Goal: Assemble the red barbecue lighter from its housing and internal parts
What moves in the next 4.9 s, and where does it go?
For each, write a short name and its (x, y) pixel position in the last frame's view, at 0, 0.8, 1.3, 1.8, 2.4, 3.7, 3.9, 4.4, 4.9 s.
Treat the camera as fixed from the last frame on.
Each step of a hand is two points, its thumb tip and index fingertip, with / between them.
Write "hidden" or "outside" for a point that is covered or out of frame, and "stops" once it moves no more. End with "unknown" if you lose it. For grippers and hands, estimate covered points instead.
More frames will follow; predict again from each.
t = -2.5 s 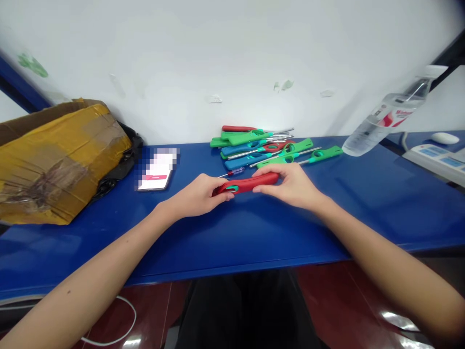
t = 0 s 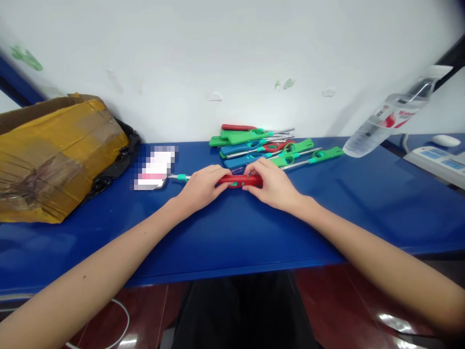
left hand: (230, 183)/(232, 179) (231, 184)/(232, 179) (226, 188)/(227, 180) (228, 187)/(225, 183) (224, 187)/(217, 189) stops
right hand: (245, 187)/(246, 179) (242, 182)/(238, 178) (239, 182)/(237, 181) (238, 185)/(234, 179) stops

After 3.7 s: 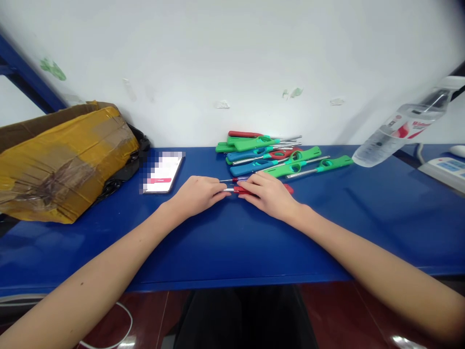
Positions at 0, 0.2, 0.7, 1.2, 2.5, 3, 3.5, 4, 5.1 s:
left hand: (228, 194)/(220, 196) (230, 195)/(222, 196) (230, 194)/(221, 196) (229, 195)/(219, 197) (238, 196)/(231, 197) (238, 198)/(234, 193) (237, 197)/(234, 193) (232, 192)/(232, 186) (234, 198)/(233, 184)
right hand: (241, 195)/(237, 187) (240, 195)/(237, 188) (241, 195)/(237, 188) (241, 194)/(239, 189) (242, 195)/(241, 190) (247, 193)/(246, 192) (257, 193)/(253, 188) (264, 190)/(260, 175) (262, 172)/(265, 188)

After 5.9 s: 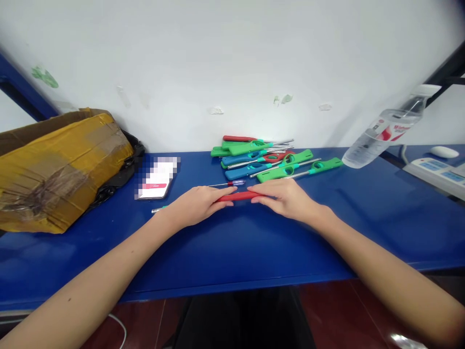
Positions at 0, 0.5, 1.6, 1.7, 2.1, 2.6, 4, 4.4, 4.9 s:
red barbecue lighter body with metal nozzle: (231, 198) (236, 196) (239, 202) (239, 201) (239, 203) (239, 203) (243, 201) (243, 198) (243, 194)
left hand: (230, 204)/(238, 189) (224, 205)/(219, 207) (228, 209)/(219, 212) (229, 209)/(223, 208) (229, 208)/(222, 212) (234, 208)/(230, 206) (229, 209)/(222, 207) (226, 202)/(219, 208) (226, 198)/(221, 196)
right hand: (254, 200)/(246, 192) (257, 197)/(250, 188) (249, 203)/(239, 196) (249, 203)/(240, 196) (248, 204)/(238, 197) (245, 205)/(236, 199) (249, 207)/(238, 188) (251, 198)/(242, 187) (253, 192)/(245, 187)

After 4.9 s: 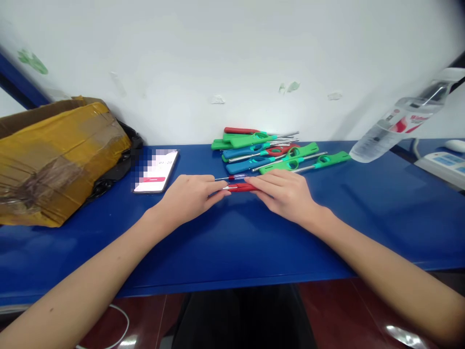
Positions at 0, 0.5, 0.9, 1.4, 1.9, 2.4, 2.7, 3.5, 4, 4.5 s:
red barbecue lighter body with metal nozzle: (244, 188) (245, 188) (244, 190) (239, 196) (238, 199) (245, 193) (253, 190) (255, 192) stops
red lighter housing half: (250, 186) (250, 186) (250, 188) (242, 194) (242, 197) (252, 192) (259, 186) (259, 190) stops
left hand: (227, 193)/(222, 191) (227, 193)/(213, 193) (228, 195)/(216, 191) (235, 201)/(230, 198) (236, 204)/(226, 205) (229, 204)/(223, 194) (220, 197)/(210, 205) (216, 195)/(207, 201) (214, 195)/(205, 201) (214, 197)/(204, 204)
right hand: (256, 187)/(246, 181) (256, 187)/(245, 180) (254, 189)/(245, 181) (250, 194)/(238, 189) (250, 194)/(241, 195) (259, 187)/(251, 191) (270, 184)/(255, 178) (263, 190)/(254, 186) (262, 195)/(256, 191) (263, 195)/(254, 191)

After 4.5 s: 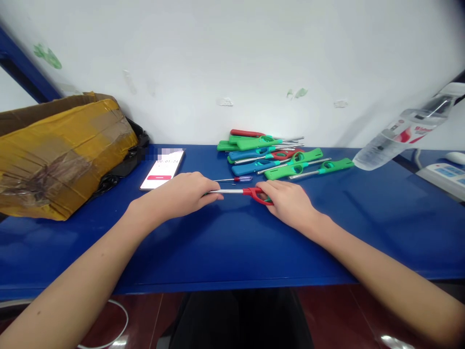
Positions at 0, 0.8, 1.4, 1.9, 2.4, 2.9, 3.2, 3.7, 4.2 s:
red barbecue lighter body with metal nozzle: (260, 196) (257, 199) (255, 198) (248, 200) (245, 202) (245, 204) (247, 198) (246, 205) (242, 203)
red lighter housing half: (264, 194) (261, 197) (262, 197) (250, 198) (249, 200) (247, 202) (253, 194) (251, 203) (246, 201)
left hand: (221, 197)/(210, 204) (227, 202)/(213, 208) (225, 196)/(214, 200) (240, 207)/(237, 198) (240, 205)/(237, 207) (242, 206)/(233, 209) (238, 201)/(226, 205) (235, 209)/(236, 205) (233, 205)/(230, 206)
right hand: (268, 198)/(259, 193) (269, 198)/(259, 196) (256, 207)/(248, 196) (251, 206)/(246, 194) (249, 206)/(248, 198) (249, 206)/(246, 200) (251, 207)/(246, 188) (246, 212)/(240, 199) (246, 208)/(237, 200)

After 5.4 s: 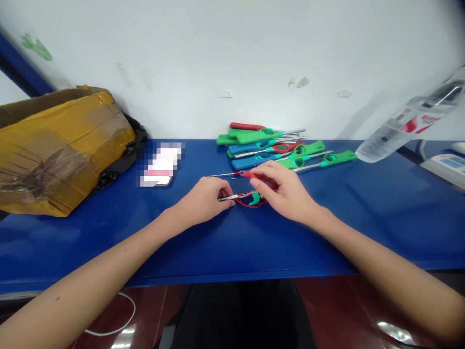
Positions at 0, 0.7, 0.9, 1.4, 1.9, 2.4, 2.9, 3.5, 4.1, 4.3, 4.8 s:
red lighter housing half: (260, 177) (295, 160) (297, 177) (287, 184) (286, 183) (274, 175) (269, 182) (267, 187) (264, 193) (260, 195) (257, 197)
left hand: (233, 202)/(232, 202) (229, 201)/(232, 201) (229, 200)/(233, 200) (234, 199)/(239, 199) (232, 202)/(238, 199) (228, 199)/(232, 200) (229, 195)/(235, 194) (230, 194)/(239, 195) (232, 194)/(236, 198) stops
right hand: (253, 181)/(247, 178) (299, 140)/(277, 153) (287, 154)/(287, 183) (273, 172)/(294, 193) (273, 167)/(278, 188) (275, 172)/(264, 176) (266, 185)/(252, 179) (263, 179)/(261, 192) (256, 196)/(247, 189) (251, 201)/(244, 192) (249, 207)/(242, 193)

